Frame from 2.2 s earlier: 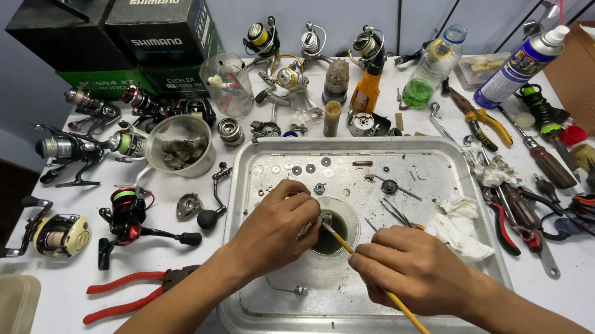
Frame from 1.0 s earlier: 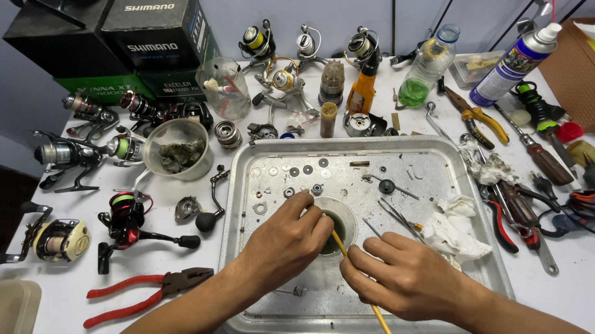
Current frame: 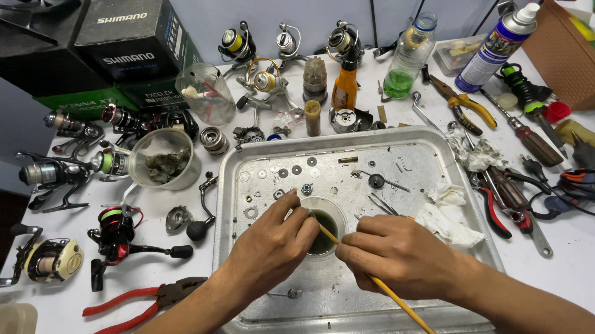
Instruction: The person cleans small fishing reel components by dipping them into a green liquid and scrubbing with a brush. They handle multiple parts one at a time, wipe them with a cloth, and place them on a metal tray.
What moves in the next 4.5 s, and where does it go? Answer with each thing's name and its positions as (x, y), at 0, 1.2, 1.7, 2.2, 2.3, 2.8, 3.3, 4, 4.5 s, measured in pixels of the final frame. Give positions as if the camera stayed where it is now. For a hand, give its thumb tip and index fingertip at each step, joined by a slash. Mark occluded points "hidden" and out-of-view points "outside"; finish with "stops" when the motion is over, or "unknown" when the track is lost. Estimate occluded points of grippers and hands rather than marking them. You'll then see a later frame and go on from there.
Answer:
yellow-handled paintbrush: (374, 276) (422, 237) (401, 248) stops
tapered metal reel arm: hidden (308, 214) (325, 207) (409, 130) (424, 126) (410, 155) stops
small crumpled white tissue: (446, 196) (446, 196) (446, 196) (446, 196) (446, 196) (446, 196) (453, 201) (321, 199) (319, 194)
left hand: (302, 220)/(302, 235) (281, 214)/(283, 215) (302, 218)/(299, 214) (297, 226)/(289, 200) (295, 223)/(291, 204) (292, 222)/(292, 206) (291, 222)/(291, 204) (312, 215)/(324, 184) (311, 204)/(307, 181)
right hand: (348, 253)/(346, 253) (426, 230)/(399, 211) (354, 226)/(345, 200) (405, 140)/(407, 130) (425, 134)/(429, 126) (433, 182)/(433, 169) (454, 194)/(462, 187) (343, 206)/(332, 190) (341, 203)/(339, 185)

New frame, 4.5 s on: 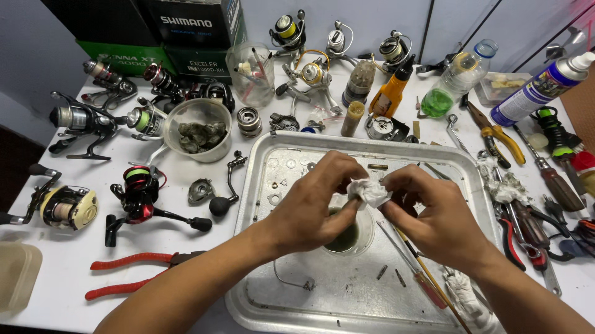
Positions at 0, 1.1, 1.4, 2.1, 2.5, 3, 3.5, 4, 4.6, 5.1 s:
small crumpled white tissue: (368, 193) (478, 224) stops
small metal ring bearing: (308, 234) (308, 234) (305, 227) (329, 215) hidden hidden hidden hidden hidden hidden
left hand: (358, 201)/(363, 178) (295, 230)/(303, 217) (305, 236)/(304, 225) (329, 226)/(327, 210) (342, 228)/(335, 212) (328, 213)/(328, 192) (337, 215)/(339, 197) (335, 219)/(340, 203) (337, 220)/(345, 204) (337, 221)/(346, 205)
right hand: (381, 206)/(383, 189) (482, 225)/(490, 198) (462, 229)/(466, 204) (447, 233)/(450, 210) (432, 238)/(432, 215) (359, 228)/(359, 210) (364, 223)/(363, 207) (357, 243)/(358, 234) (365, 234)/(361, 228) (358, 235)/(354, 224)

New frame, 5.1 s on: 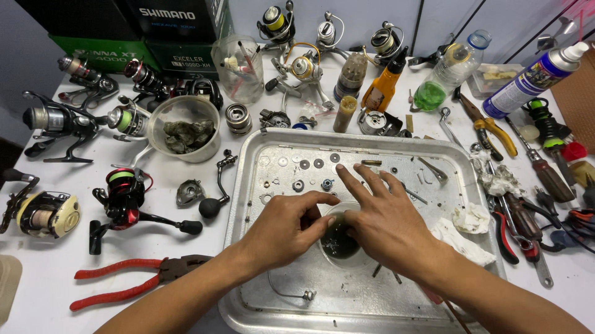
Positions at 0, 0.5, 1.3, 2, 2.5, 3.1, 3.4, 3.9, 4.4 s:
small metal ring bearing: hidden hidden hidden hidden hidden (355, 236) (355, 236) (357, 225) (363, 217)
small clear plastic cup of dark green solvent: (345, 233) (347, 231) (357, 232) (352, 241) (349, 243) (358, 244) stops
left hand: (329, 220)/(339, 203) (332, 217)/(339, 199) (338, 240)/(340, 198) (332, 238)/(339, 208) (328, 237)/(337, 208) (360, 242)/(351, 230) (361, 241)/(353, 228) (360, 235)/(359, 221) (360, 241)/(363, 211)
right hand: (352, 233)/(348, 222) (366, 229)/(377, 227) (377, 217)/(363, 199) (365, 243)/(365, 249) (362, 242)/(355, 239) (357, 232)/(363, 240) (362, 238)/(361, 240) (358, 233)/(360, 231) (364, 218)/(366, 220)

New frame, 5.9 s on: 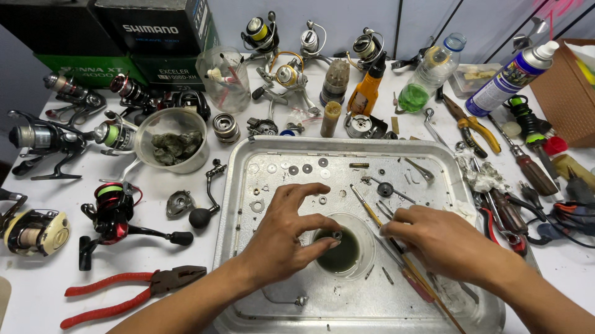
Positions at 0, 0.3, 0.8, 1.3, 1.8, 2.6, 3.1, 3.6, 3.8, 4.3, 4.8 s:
yellow-handled paintbrush: (406, 260) (399, 257) hidden (420, 230) hidden hidden hidden hidden hidden hidden hidden
right hand: (399, 239)/(384, 236) (401, 239)/(385, 237) (419, 239)/(412, 230) (366, 241)/(367, 236) (393, 246)/(378, 244) (393, 246)/(382, 246) (408, 242)/(391, 240) (406, 239)/(392, 237) (407, 242)/(390, 241) (410, 244)/(393, 242) (411, 245)/(393, 243)

